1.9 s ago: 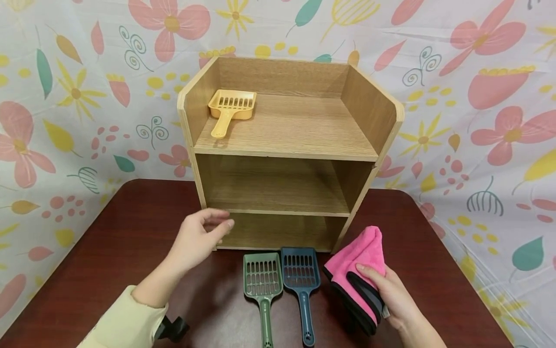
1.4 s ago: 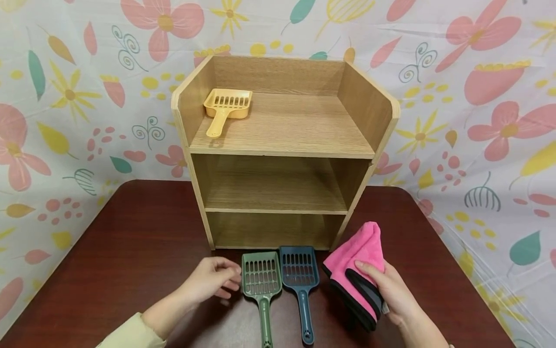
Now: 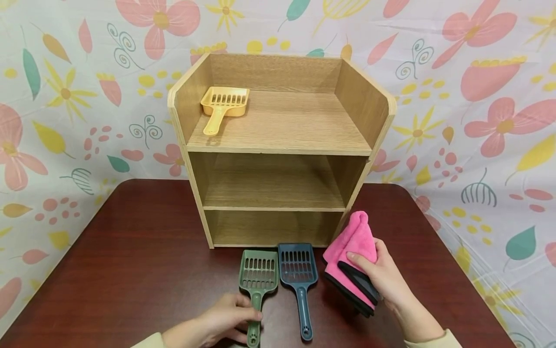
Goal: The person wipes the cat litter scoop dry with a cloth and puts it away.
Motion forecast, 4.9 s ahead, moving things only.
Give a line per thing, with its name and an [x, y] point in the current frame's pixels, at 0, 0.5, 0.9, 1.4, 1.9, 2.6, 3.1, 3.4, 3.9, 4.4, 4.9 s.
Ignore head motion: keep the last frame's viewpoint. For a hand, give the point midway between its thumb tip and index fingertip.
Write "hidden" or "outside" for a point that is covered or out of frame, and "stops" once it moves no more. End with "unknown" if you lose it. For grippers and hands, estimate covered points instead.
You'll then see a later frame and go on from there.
green litter scoop: [258, 283] [249, 277] [248, 274] [252, 260] [279, 261] [284, 259] [280, 256] [279, 260] [282, 262] [282, 264] [278, 260]
pink cloth with black trim: [353, 261] [350, 263] [346, 262] [341, 261] [335, 262] [326, 262] [322, 258] [328, 263] [307, 255] [309, 249] [310, 265]
dark blue litter scoop: [299, 276] [299, 276] [299, 276] [299, 276] [299, 276] [299, 276] [299, 276] [298, 288] [299, 295] stops
left hand: [270, 317] [245, 311] [237, 292] [234, 276] [260, 273] [267, 271] [263, 268] [258, 273] [267, 272] stops
right hand: [364, 247] [358, 247] [354, 247] [352, 242] [341, 244] [334, 247] [328, 257] [346, 249] [308, 271] [323, 259] [303, 298]

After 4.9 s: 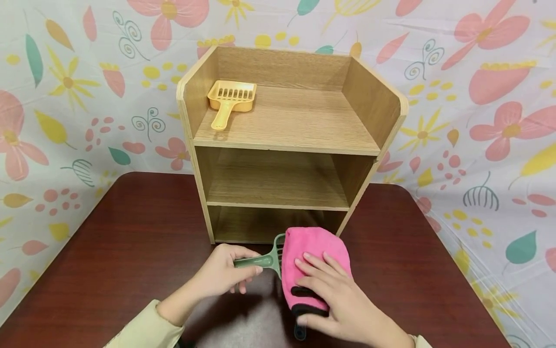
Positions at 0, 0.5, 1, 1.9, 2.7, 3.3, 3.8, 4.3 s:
green litter scoop: [281, 258] [288, 256] [294, 253] [291, 263] [292, 262] [289, 261] [291, 264] [292, 267]
pink cloth with black trim: [314, 264] [312, 262] [316, 264] [318, 263] [324, 270] [328, 270] [324, 271] [317, 271]
left hand: [272, 266] [280, 267] [280, 259] [275, 259] [276, 257] [273, 256] [278, 257] [284, 259]
right hand: [307, 297] [323, 242] [333, 244] [317, 234] [314, 245] [317, 249] [309, 245] [302, 245]

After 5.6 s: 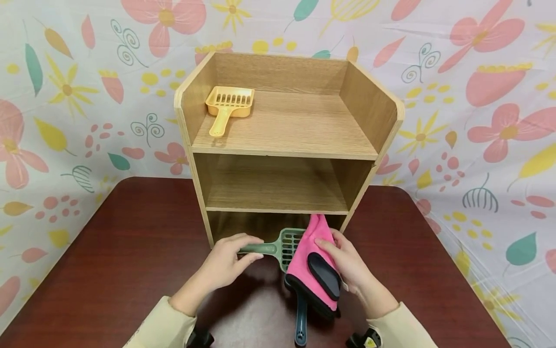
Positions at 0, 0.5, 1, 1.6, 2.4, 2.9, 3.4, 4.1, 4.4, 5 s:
green litter scoop: [288, 249] [290, 247] [291, 245] [297, 250] [298, 249] [298, 248] [297, 249] [298, 248] [291, 247] [297, 257]
pink cloth with black trim: [314, 265] [314, 264] [315, 260] [317, 261] [323, 254] [332, 250] [325, 254] [325, 252] [323, 254] [324, 263]
dark blue litter scoop: [301, 303] [301, 303] [287, 296] [280, 295] [289, 286] [297, 284] stops
left hand: [272, 250] [276, 253] [277, 255] [290, 267] [289, 266] [288, 264] [288, 263] [290, 264] [281, 262] [285, 268]
right hand: [325, 237] [335, 240] [341, 242] [336, 250] [345, 241] [353, 237] [343, 243] [342, 237] [339, 237] [329, 253]

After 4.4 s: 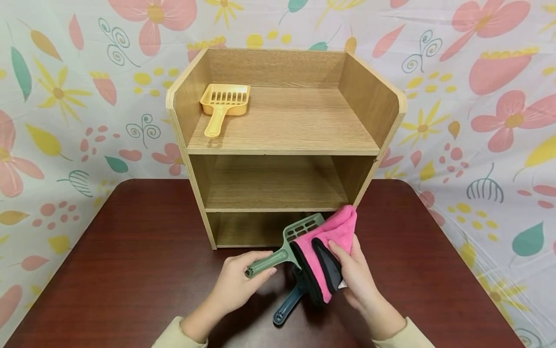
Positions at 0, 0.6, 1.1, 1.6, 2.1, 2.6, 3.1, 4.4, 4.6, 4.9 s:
green litter scoop: [293, 246] [300, 257] [302, 253] [300, 256] [301, 258] [302, 258] [301, 259] [303, 257] stops
pink cloth with black trim: [326, 252] [327, 262] [336, 253] [330, 258] [325, 255] [329, 265] [328, 261] [337, 266] [344, 263] [335, 266]
right hand: [342, 235] [331, 251] [343, 244] [333, 254] [333, 246] [330, 251] [319, 251] [334, 255] [342, 248] [331, 254]

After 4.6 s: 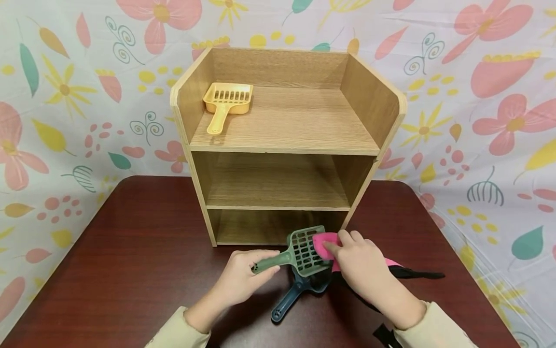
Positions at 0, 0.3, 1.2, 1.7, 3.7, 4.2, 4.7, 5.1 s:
pink cloth with black trim: [343, 262] [333, 265] [329, 275] [331, 276] [341, 261] [333, 261] [325, 262] [327, 256]
right hand: [341, 248] [330, 252] [322, 258] [328, 262] [353, 230] unknown

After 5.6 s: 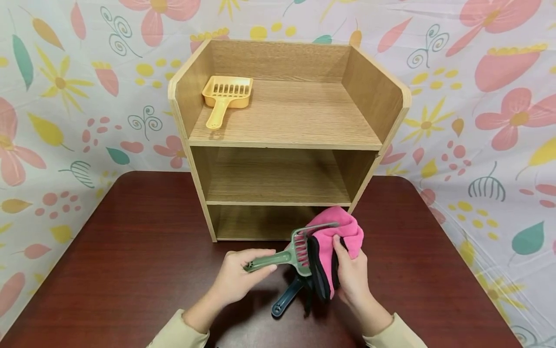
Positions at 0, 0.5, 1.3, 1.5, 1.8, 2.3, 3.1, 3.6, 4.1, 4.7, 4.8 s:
green litter scoop: [301, 251] [290, 245] [297, 250] [296, 249] [293, 267] [293, 277] [297, 257] [297, 250] [302, 239] [306, 236] [306, 235]
pink cloth with black trim: [333, 247] [320, 254] [320, 257] [323, 253] [324, 264] [317, 281] [326, 260] [329, 255] [325, 253] [322, 247] [322, 247]
left hand: [282, 260] [274, 255] [284, 257] [280, 256] [279, 265] [286, 270] [280, 255] [282, 253] [292, 252] [299, 257] [299, 257]
right hand: [342, 235] [332, 250] [336, 240] [342, 235] [331, 244] [313, 254] [334, 242] [345, 238] [346, 234] [333, 236] [335, 235]

